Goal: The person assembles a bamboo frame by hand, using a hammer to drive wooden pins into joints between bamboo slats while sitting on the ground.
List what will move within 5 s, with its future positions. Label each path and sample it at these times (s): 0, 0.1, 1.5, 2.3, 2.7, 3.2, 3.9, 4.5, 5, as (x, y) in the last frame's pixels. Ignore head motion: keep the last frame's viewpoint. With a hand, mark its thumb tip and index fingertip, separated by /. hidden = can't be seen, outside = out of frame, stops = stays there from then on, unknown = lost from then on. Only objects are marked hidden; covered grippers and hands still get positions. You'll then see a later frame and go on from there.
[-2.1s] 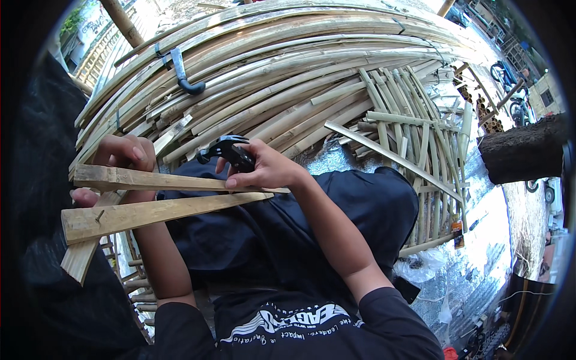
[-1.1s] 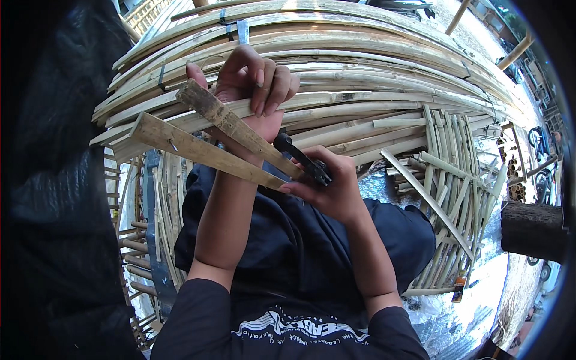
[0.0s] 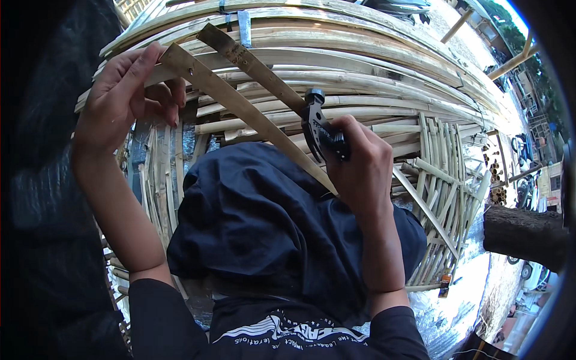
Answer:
black claw hammer multi-tool: (324, 132) (315, 121) (271, 40) (493, 57) (473, 72) (344, 80) (320, 95) (316, 104) (333, 99)
nailed bamboo slat frame: (232, 97) (231, 92) (147, 72) (351, 31) (382, 58) (299, 79) (280, 99) (281, 106) (296, 98)
right hand: (324, 141)/(331, 127) (314, 130)/(320, 115) (274, 55)/(285, 37) (471, 43)/(483, 42) (462, 72)/(470, 66) (340, 85)/(351, 81) (318, 101)/(329, 98) (312, 110)/(324, 107) (326, 103)/(340, 104)

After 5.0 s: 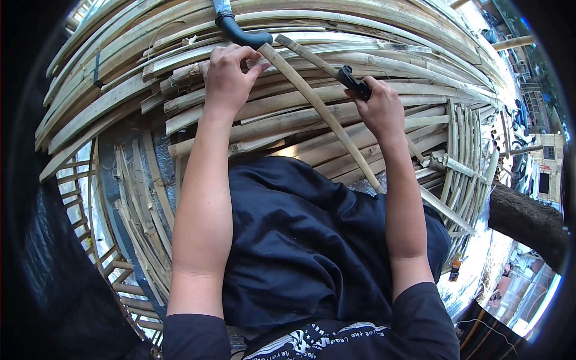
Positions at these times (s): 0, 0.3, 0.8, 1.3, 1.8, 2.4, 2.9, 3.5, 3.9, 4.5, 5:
black claw hammer multi-tool: (355, 84) (356, 85) (370, 86) (362, 81) (358, 82) (355, 83) (355, 80) (353, 79) (354, 80) (353, 83) (358, 90)
nailed bamboo slat frame: (301, 85) (301, 86) (314, 91) (313, 91) (312, 92) (312, 92) (313, 94) (306, 96) (307, 96) stops
machete with curved black handle: (226, 21) (226, 21) (226, 21) (226, 21) (226, 21) (226, 21) (226, 21) (225, 20) (211, 12) (210, 21) (210, 21)
left hand: (264, 65)/(252, 57) (268, 62)/(255, 60) (282, 73)/(269, 74) (285, 70)/(268, 71) (287, 79)/(269, 78) (298, 84)/(288, 55) (296, 78)/(279, 61) (254, 42)/(248, 30) (242, 22)/(237, 18) (289, 35)/(275, 38) (276, 34)/(271, 41)
right hand: (345, 90)/(362, 91) (345, 92)/(364, 90) (358, 90)/(372, 87) (355, 87)/(371, 86) (351, 88)/(367, 86) (349, 89)/(364, 88) (353, 85)/(366, 82) (353, 86)/(364, 80) (353, 86)/(364, 79) (351, 89)/(361, 82) (358, 96)/(365, 82)

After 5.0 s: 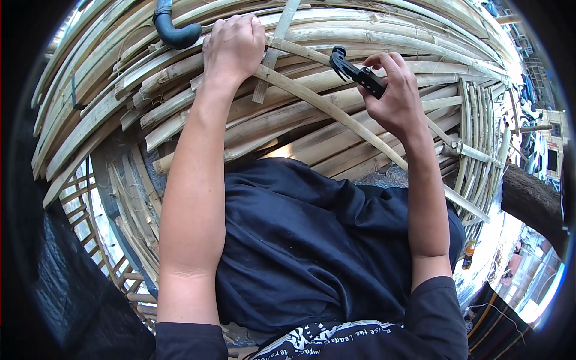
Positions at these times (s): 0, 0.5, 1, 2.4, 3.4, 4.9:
black claw hammer multi-tool: (358, 74) (353, 49) (354, 21) (344, 38) (381, 33) (512, 80)
nailed bamboo slat frame: (301, 90) (303, 90) (308, 81) (306, 82) (310, 83) (315, 81)
left hand: (253, 18)/(250, 28) (255, 25)/(248, 30) (253, 25)/(250, 29) outside (282, 1)/outside (280, 0)/outside
right hand: (359, 81)/(365, 63) (354, 57)/(363, 41) (357, 26)/(363, 17) (343, 52)/(347, 42) (364, 44)/(370, 54) (509, 44)/(470, 11)

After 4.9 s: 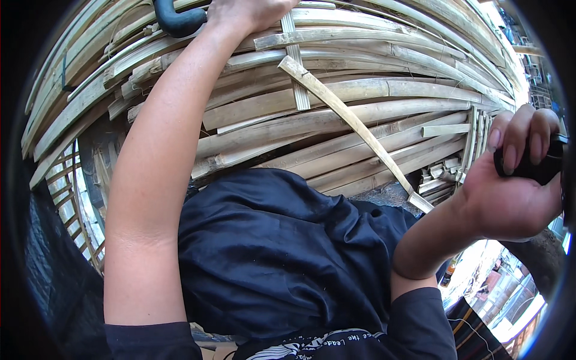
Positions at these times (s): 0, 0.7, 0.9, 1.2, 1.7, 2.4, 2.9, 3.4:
black claw hammer multi-tool: (538, 158) (397, 31) hidden (505, 75) (549, 127) (397, 33) (473, 60) (548, 125)
right hand: (549, 125)/(519, 68) (400, 58)/(403, 64) unknown

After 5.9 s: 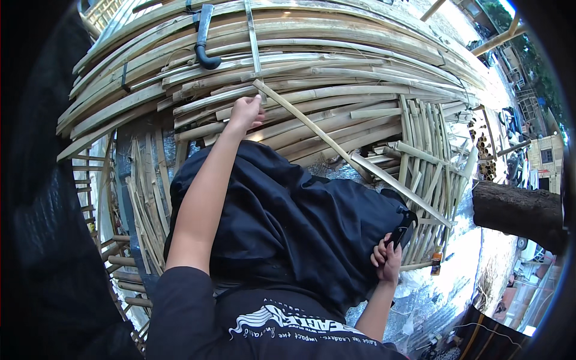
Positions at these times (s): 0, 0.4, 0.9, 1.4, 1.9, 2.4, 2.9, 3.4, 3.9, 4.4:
black claw hammer multi-tool: (401, 229) (396, 229) (397, 229) (397, 230) (398, 229) (397, 229) (399, 227) (397, 224) (394, 221) (340, 86)
nailed bamboo slat frame: (286, 104) (279, 101) (284, 104) (285, 97) (289, 87) (287, 87) (287, 93) (289, 93) (285, 94) (282, 94)
left hand: (258, 99)/(257, 105) (264, 92)/(257, 83) (271, 100)/(264, 91) (272, 92)/(265, 82) (273, 87)/(264, 69) (269, 83)/(272, 77) (266, 86)/(273, 87) (254, 82)/(255, 87) (253, 65)/(254, 77) (257, 65)/(255, 83)

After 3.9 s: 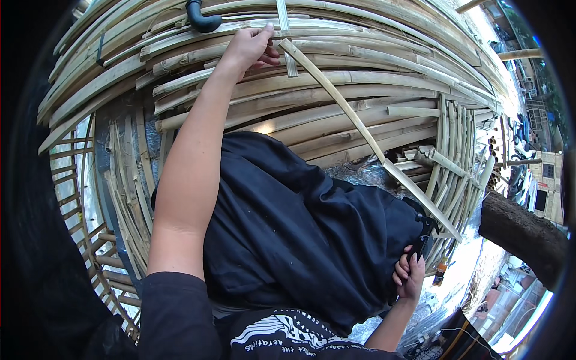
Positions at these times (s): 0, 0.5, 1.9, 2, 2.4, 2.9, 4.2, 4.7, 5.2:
black claw hammer multi-tool: (420, 243) (407, 81) (336, 31) (353, 20) (421, 20) (320, 40) (338, 13) stops
nailed bamboo slat frame: (313, 70) (310, 71) (302, 70) (303, 69) (305, 68) (303, 67) (309, 74) (300, 66) (301, 66)
left hand: (272, 26)/(272, 43) (279, 27)/(274, 51) (272, 31)/(263, 52) (272, 32)/(263, 53) (274, 32)/(266, 53) (273, 36)/(265, 59) (281, 64)/(279, 82) (304, 62)/(299, 73) (305, 61)/(305, 75)
right hand: (416, 252)/(408, 249) (413, 107)/(406, 103) (340, 42)/(339, 41) (349, 36)/(346, 34) (408, 15)/(393, 15) (357, 36)/(357, 39) (332, 27)/(337, 28) stops

